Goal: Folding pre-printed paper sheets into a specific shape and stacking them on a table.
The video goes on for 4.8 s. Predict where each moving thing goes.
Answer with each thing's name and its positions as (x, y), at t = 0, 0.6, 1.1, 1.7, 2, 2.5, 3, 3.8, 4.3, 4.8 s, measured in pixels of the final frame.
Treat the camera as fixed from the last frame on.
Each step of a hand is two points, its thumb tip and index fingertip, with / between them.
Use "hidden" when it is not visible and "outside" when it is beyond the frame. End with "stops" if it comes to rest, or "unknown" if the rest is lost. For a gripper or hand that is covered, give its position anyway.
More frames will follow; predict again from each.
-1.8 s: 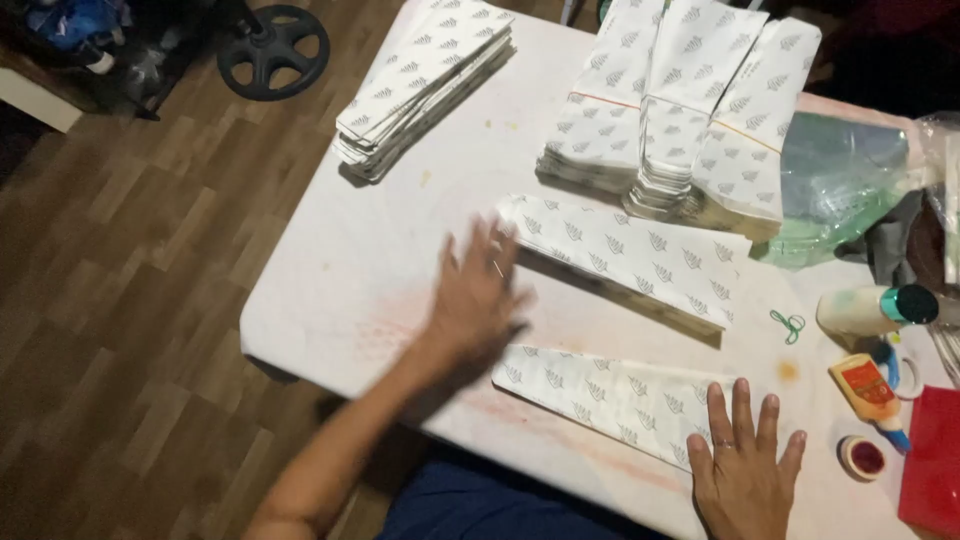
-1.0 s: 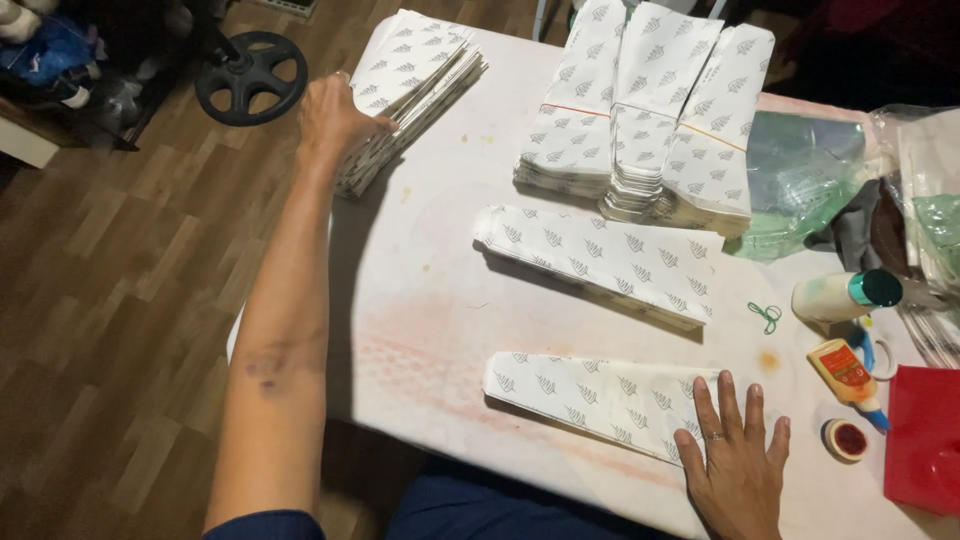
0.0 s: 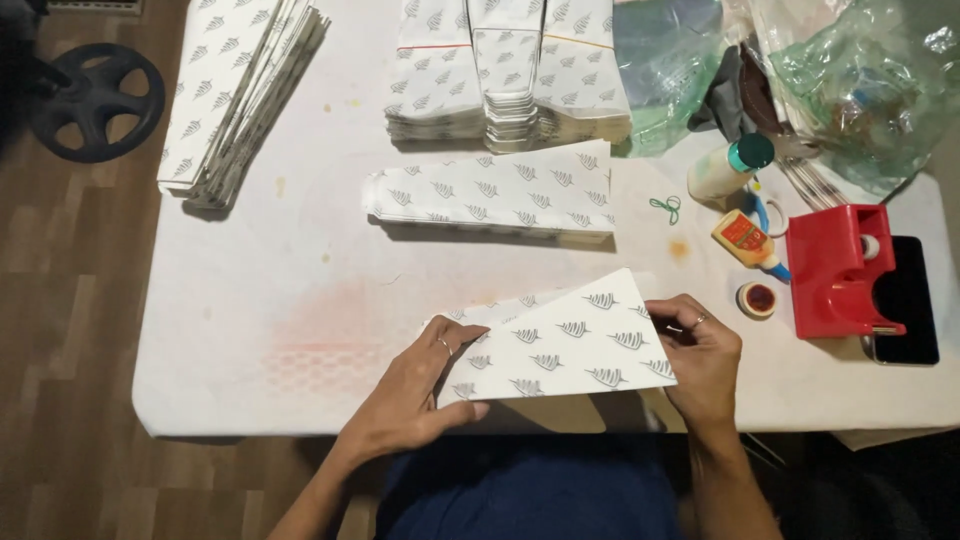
nested bunch of leaf-print paper sleeves: (558, 345) (467, 392) (376, 366) (523, 389) (479, 401) (370, 393) (496, 409) (484, 414) (385, 401) (459, 409)
leaf-print paper sleeve: hidden (603, 344) (543, 316) (543, 316) (543, 316) hidden hidden hidden hidden hidden
leaf-print paper sleeve: hidden hidden hidden hidden (611, 374) (542, 323) (542, 323) hidden hidden hidden
leaf-print paper sleeve: hidden hidden hidden hidden hidden hidden (607, 403) (540, 318) hidden hidden
leaf-print paper sleeve: hidden hidden hidden hidden hidden hidden hidden hidden (571, 353) (542, 311)
left hand: (482, 411)/(485, 332) (397, 455)/(396, 358) (293, 470)/(311, 372) (449, 452)/(457, 361) (408, 460)/(416, 365) (289, 486)/(305, 381) (420, 466)/(436, 369) (411, 471)/(424, 372) (307, 472)/(317, 382) (381, 474)/(397, 375)
right hand: (636, 328)/(641, 308) (647, 335)/(657, 311) (682, 306)/(673, 293) (599, 352)/(602, 337) (624, 350)/(632, 328) (685, 304)/(676, 290) (604, 358)/(599, 341) (569, 369)/(574, 357) (645, 334)/(654, 311) (577, 372)/(576, 340)

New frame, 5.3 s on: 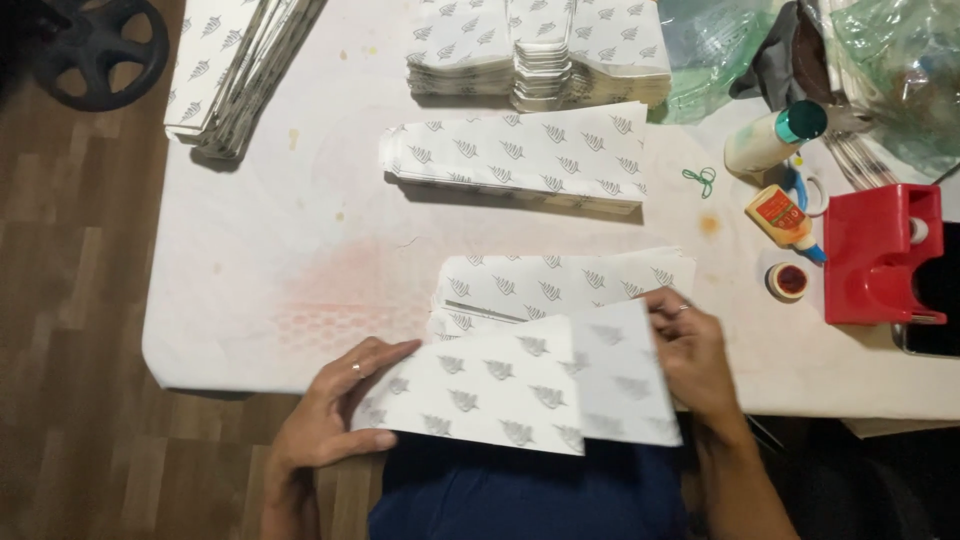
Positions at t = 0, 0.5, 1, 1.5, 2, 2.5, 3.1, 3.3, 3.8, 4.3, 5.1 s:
nested bunch of leaf-print paper sleeves: (477, 387) (364, 365) (504, 396) (296, 362) (510, 391) (337, 393) (496, 385) (526, 376) (562, 302) (567, 305) (569, 295)
leaf-print paper sleeve: (615, 375) (568, 298) (568, 298) hidden hidden hidden hidden hidden hidden hidden hidden
leaf-print paper sleeve: hidden hidden (618, 393) (577, 295) (570, 286) hidden hidden hidden hidden hidden hidden
leaf-print paper sleeve: hidden hidden hidden hidden hidden (581, 316) (578, 287) (578, 287) hidden hidden hidden
stack of leaf-print paper sleeves: (558, 300) (558, 300) (558, 300) (558, 300) (558, 300) (558, 300) (558, 300) (558, 300) (558, 300) (582, 312) (588, 306)
left hand: (395, 440)/(415, 346) (269, 467)/(289, 365) (423, 442)/(443, 345) (210, 471)/(226, 372) (430, 441)/(445, 343) (247, 470)/(255, 373) (418, 441)/(438, 344) (451, 431)/(465, 333) (542, 387)/(558, 260) (506, 354)/(551, 255) (535, 311)/(530, 260)
right hand: (627, 323)/(631, 320) (711, 285)/(703, 270) (609, 340)/(598, 322) (711, 286)/(708, 267) (601, 343)/(595, 334) (684, 297)/(691, 277) (586, 336)/(583, 331) (618, 331)/(612, 320) (638, 306)/(658, 241) (620, 356)/(571, 261) (540, 317)/(538, 263)

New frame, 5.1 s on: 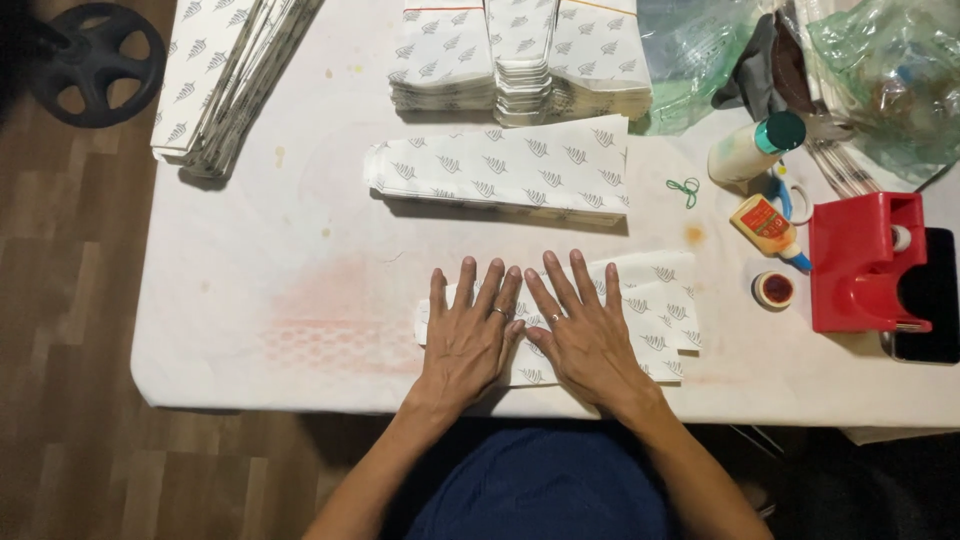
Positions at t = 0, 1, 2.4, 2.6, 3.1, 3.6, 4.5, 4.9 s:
stack of leaf-print paper sleeves: (555, 324) (550, 324) (535, 305) stops
nested bunch of leaf-print paper sleeves: hidden hidden (177, 45) (177, 45) outside (497, 307) (530, 381) (510, 387)
left hand: (523, 322)/(518, 271) (516, 350)/(520, 265) (481, 326)/(468, 269) (391, 284)/(360, 221) (227, 80)/(217, 104) (440, 330)/(441, 311) (448, 406)/(458, 370) (444, 441)/(473, 386)
right hand: (528, 328)/(526, 273) (581, 392)/(556, 273) (628, 322)/(656, 259) (627, 329)/(658, 263) (632, 348)/(647, 270) (733, 288)/(637, 235) (617, 331)/(616, 307) (606, 338)/(596, 320)

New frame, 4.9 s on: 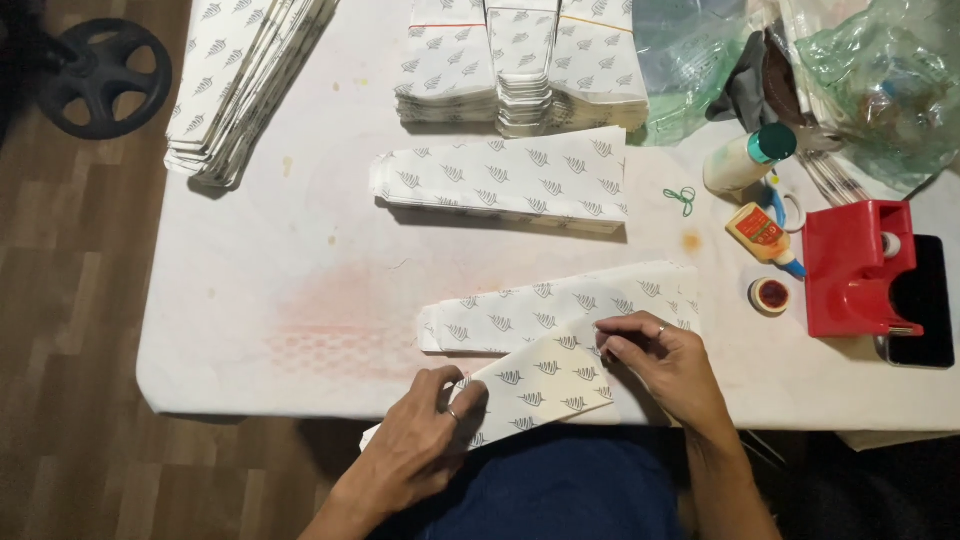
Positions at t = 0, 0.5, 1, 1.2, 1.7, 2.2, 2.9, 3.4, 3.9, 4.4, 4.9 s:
nested bunch of leaf-print paper sleeves: (518, 390) (536, 395) (502, 394) (351, 363) (487, 379) (444, 397) (500, 393) (434, 407) (436, 398) (474, 405) (372, 393)
leaf-print paper sleeve: hidden hidden (624, 353) (572, 309) (560, 296) (560, 296) hidden hidden hidden hidden hidden
leaf-print paper sleeve: hidden hidden hidden hidden hidden (610, 354) (566, 299) (566, 299) hidden hidden hidden
leaf-print paper sleeve: hidden hidden hidden hidden hidden hidden hidden (608, 357) (574, 304) (574, 304) hidden
leaf-print paper sleeve: hidden hidden hidden hidden hidden hidden hidden hidden hidden (622, 375) (572, 301)
left hand: (450, 447)/(479, 391) (457, 463)/(469, 396) (428, 463)/(435, 391) (274, 458)/(276, 390) (399, 439)/(423, 381) (358, 458)/(379, 399) (408, 458)/(429, 394) (341, 471)/(366, 412) (342, 480)/(367, 409) (381, 466)/(405, 402) (274, 493)/(301, 412)
right hand: (609, 343)/(599, 326) (607, 357)/(602, 327) (639, 341)/(643, 319) (697, 310)/(702, 297) (593, 370)/(599, 323) (651, 343)/(656, 316) (584, 362)/(585, 347) (640, 342)/(645, 320) (599, 362)/(601, 346) (620, 362)/(630, 334) (713, 287)/(713, 266)

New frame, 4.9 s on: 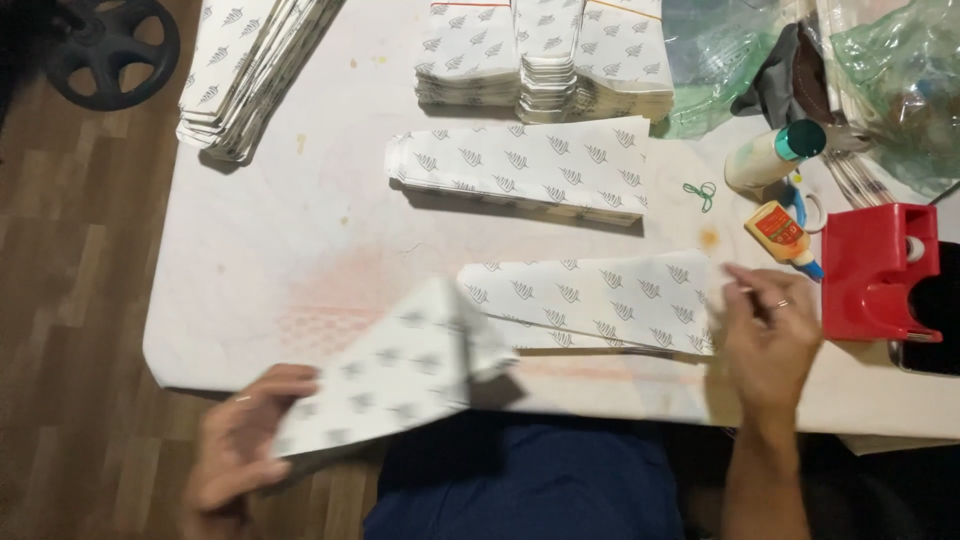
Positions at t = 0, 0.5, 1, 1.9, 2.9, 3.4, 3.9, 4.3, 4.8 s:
nested bunch of leaf-print paper sleeves: (390, 375) (517, 386) (336, 363) (328, 382) (230, 340) (211, 340) (211, 340) (219, 338) (113, 365)
leaf-print paper sleeve: hidden (633, 371) (596, 288) (564, 248) hidden hidden hidden hidden hidden
leaf-print paper sleeve: hidden hidden hidden (680, 306) (574, 298) stops
leaf-print paper sleeve: hidden hidden hidden (523, 311) (503, 295) (487, 307) (491, 319) (499, 324) (467, 304)
left hand: (285, 470)/(313, 391) (417, 441)/(442, 379) (231, 466)/(257, 393) (233, 458)/(251, 389) (132, 469)/(147, 385) (124, 475)/(134, 396) (131, 475)/(143, 396) (138, 467)/(151, 389) (94, 507)/(55, 515)
right hand: (733, 285)/(735, 263) (620, 347)/(622, 312) (743, 286)/(735, 267) (704, 298)/(715, 284) (574, 264)/(572, 241) (505, 250)/(510, 254) (470, 291)/(477, 275) (466, 297)/(470, 286) (436, 274)/(437, 263)

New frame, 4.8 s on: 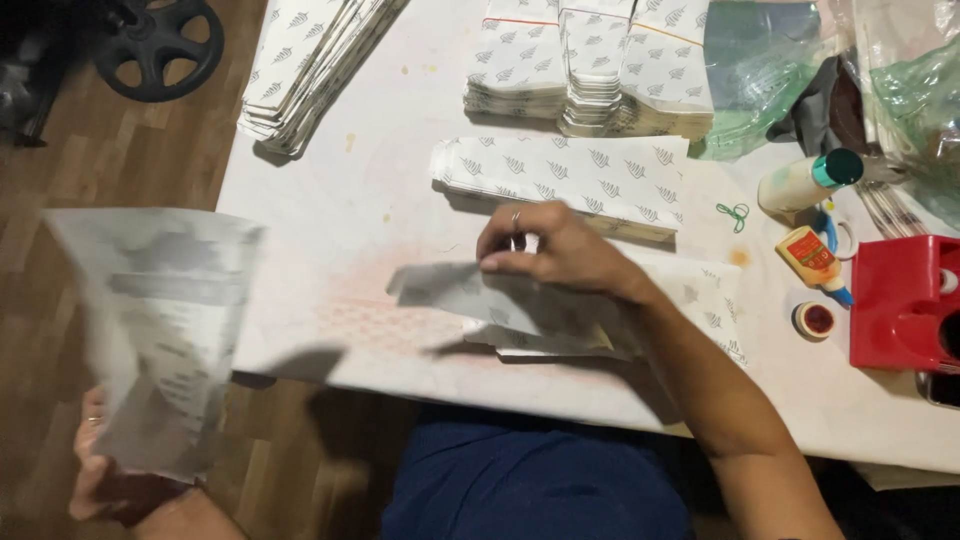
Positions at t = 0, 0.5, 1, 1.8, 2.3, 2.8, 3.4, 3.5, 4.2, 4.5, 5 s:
nested bunch of leaf-print paper sleeves: (162, 337) (156, 305) (175, 304) (222, 304) (241, 306) (212, 304) (401, 293) (456, 296) (567, 351) (478, 365) (294, 240)
leaf-print paper sleeve: (510, 300) (507, 234) (642, 79) (470, 259) (435, 285) (435, 304) (594, 294) (612, 298) hidden hidden hidden
leaf-print paper sleeve: hidden hidden (466, 232) (409, 247) (400, 220) (390, 239) (585, 327) (596, 331) hidden hidden hidden
leaf-print paper sleeve: hidden hidden hidden hidden hidden hidden hidden hidden (667, 339) (658, 321) (608, 294)
left hand: (134, 474)/(100, 476) (116, 423)/(121, 367) (132, 513)/(136, 472) (162, 417)/(166, 352) (171, 418)/(183, 347) (154, 430)/(149, 363) (281, 416)/(327, 326) (333, 404)/(383, 322) (490, 409)/(499, 333) (398, 412)/(408, 349) (346, 363)/(357, 329)
right hand: (482, 269)/(483, 259) (530, 189)/(534, 166) outside (446, 188)/(448, 186) (446, 253)/(456, 225) (436, 282)/(412, 235) (618, 269)/(590, 259) (615, 262)/(589, 242) (656, 325)/(656, 309) (717, 309)/(728, 297) (730, 308)/(719, 301)

